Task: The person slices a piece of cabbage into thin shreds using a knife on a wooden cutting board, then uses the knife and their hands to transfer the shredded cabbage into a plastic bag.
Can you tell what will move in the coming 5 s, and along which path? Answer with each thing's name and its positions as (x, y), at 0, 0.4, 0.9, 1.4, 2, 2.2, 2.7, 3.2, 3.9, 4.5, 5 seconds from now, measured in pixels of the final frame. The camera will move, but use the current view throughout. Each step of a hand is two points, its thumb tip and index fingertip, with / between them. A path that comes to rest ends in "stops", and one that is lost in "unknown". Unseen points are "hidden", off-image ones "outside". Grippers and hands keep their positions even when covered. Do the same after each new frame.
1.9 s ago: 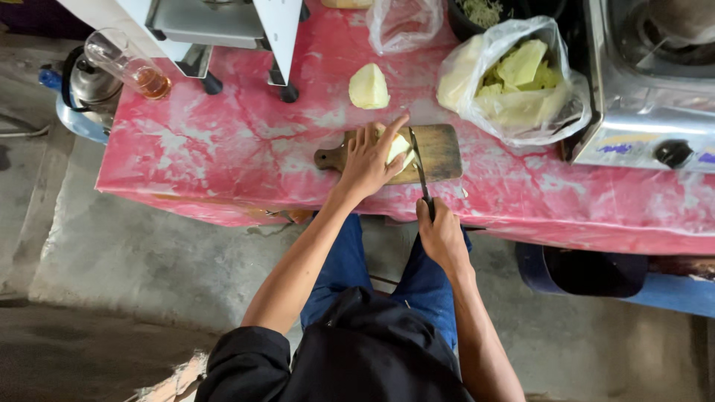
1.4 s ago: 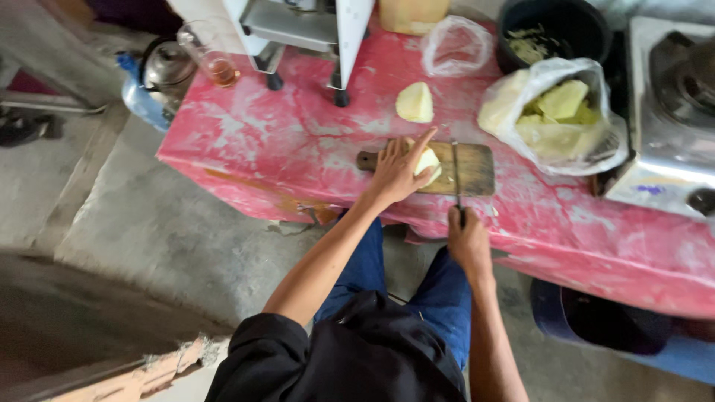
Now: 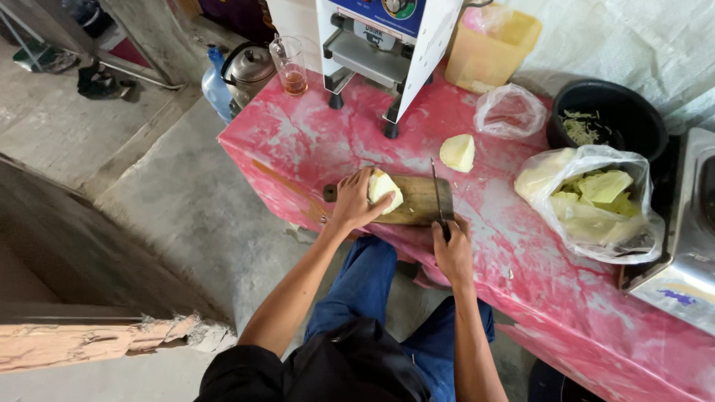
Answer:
black-handled kitchen knife: (440, 203) (434, 200) (408, 219) (407, 216) (409, 207) (425, 205) (474, 223) (475, 225) (471, 226) (473, 233) (487, 231)
pale cabbage wedge: (383, 191) (379, 195) (379, 194) (381, 192) (377, 189) (387, 187) (456, 191) (464, 191) (466, 190) (466, 193) (457, 194)
wooden cutting board: (399, 200) (394, 200) (392, 198) (395, 196) (394, 192) (403, 191) (465, 202) stops
left hand: (392, 198)/(376, 174) (389, 199)/(369, 176) (388, 195)/(365, 168) (390, 196)/(367, 173) (386, 194)/(366, 168) (396, 191)/(379, 167) (462, 199)/(456, 170) (467, 199)/(466, 171) (468, 201)/(467, 171) (470, 202)/(468, 171) (461, 200)/(459, 169)
right hand: (437, 225)/(444, 221) (433, 221)/(436, 211) (407, 241)/(410, 240) (407, 240)/(406, 242) (407, 231)/(410, 239) (421, 228)/(422, 236) (460, 248)/(460, 258) (457, 254)/(461, 252) (457, 247)/(463, 259) (462, 249)/(467, 261) (475, 250)/(480, 264)

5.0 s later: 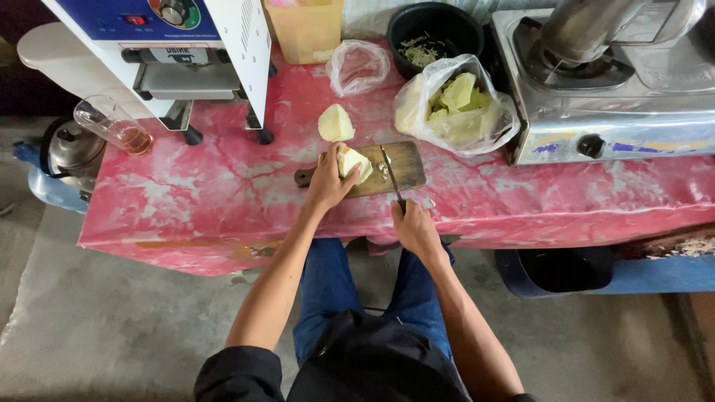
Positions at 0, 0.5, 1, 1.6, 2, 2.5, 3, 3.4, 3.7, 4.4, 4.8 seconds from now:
black-handled kitchen knife: (393, 181) (379, 177) (376, 176) (377, 178) (376, 178) (380, 190) (393, 181) (381, 175) stops
right hand: (394, 202)/(404, 210) (380, 200)/(390, 207) (377, 199)/(388, 210) (377, 203)/(387, 212) (376, 202)/(387, 212) (381, 212)/(392, 221) (394, 202)/(403, 214) (383, 199)/(392, 207) stops

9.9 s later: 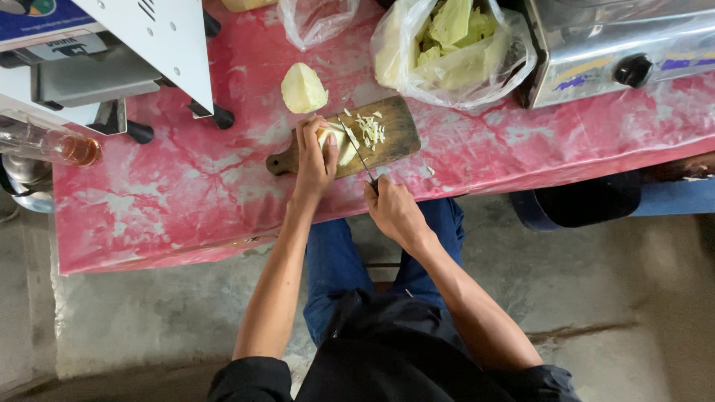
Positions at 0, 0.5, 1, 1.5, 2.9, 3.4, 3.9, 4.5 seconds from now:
right hand: (366, 187)/(382, 198) (367, 185)/(382, 195) (368, 184)/(383, 193) (370, 182)/(384, 194) (371, 185)/(387, 191) (375, 189)/(389, 195) (377, 190)/(391, 198) (380, 186)/(395, 190)

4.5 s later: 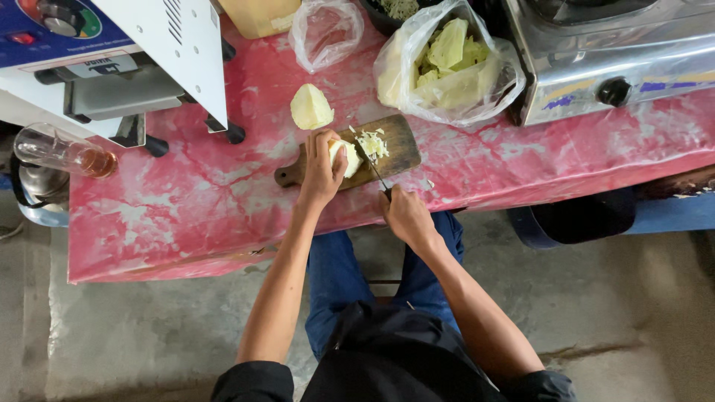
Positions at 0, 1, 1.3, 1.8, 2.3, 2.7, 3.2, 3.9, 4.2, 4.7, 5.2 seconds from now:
black-handled kitchen knife: (373, 168) (389, 174) (391, 176) (400, 171) (403, 169) (403, 173) (392, 170) (365, 168) stops
right hand: (382, 195)/(396, 200) (394, 178)/(392, 197) (402, 177)/(396, 191) (413, 172)/(407, 182) (414, 171)/(406, 183) (411, 175)/(402, 191) (393, 182)/(393, 201) (371, 206)/(374, 200) (370, 204)/(376, 196) (369, 204)/(382, 202) (369, 199)/(384, 209)

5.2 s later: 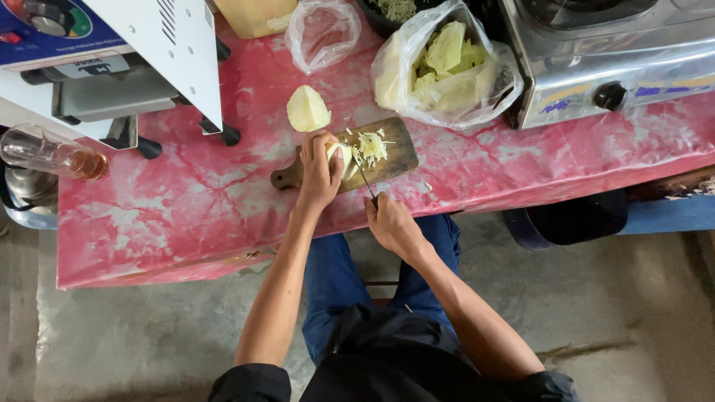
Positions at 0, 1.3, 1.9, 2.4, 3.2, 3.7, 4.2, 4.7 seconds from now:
black-handled kitchen knife: (362, 173) (366, 178) (380, 175) (367, 167) (360, 170) stops
right hand: (365, 201)/(380, 211) (372, 204)/(386, 211) (384, 203)/(399, 210) (375, 198)/(387, 207) (366, 205)/(374, 201) (364, 199)/(380, 207) stops

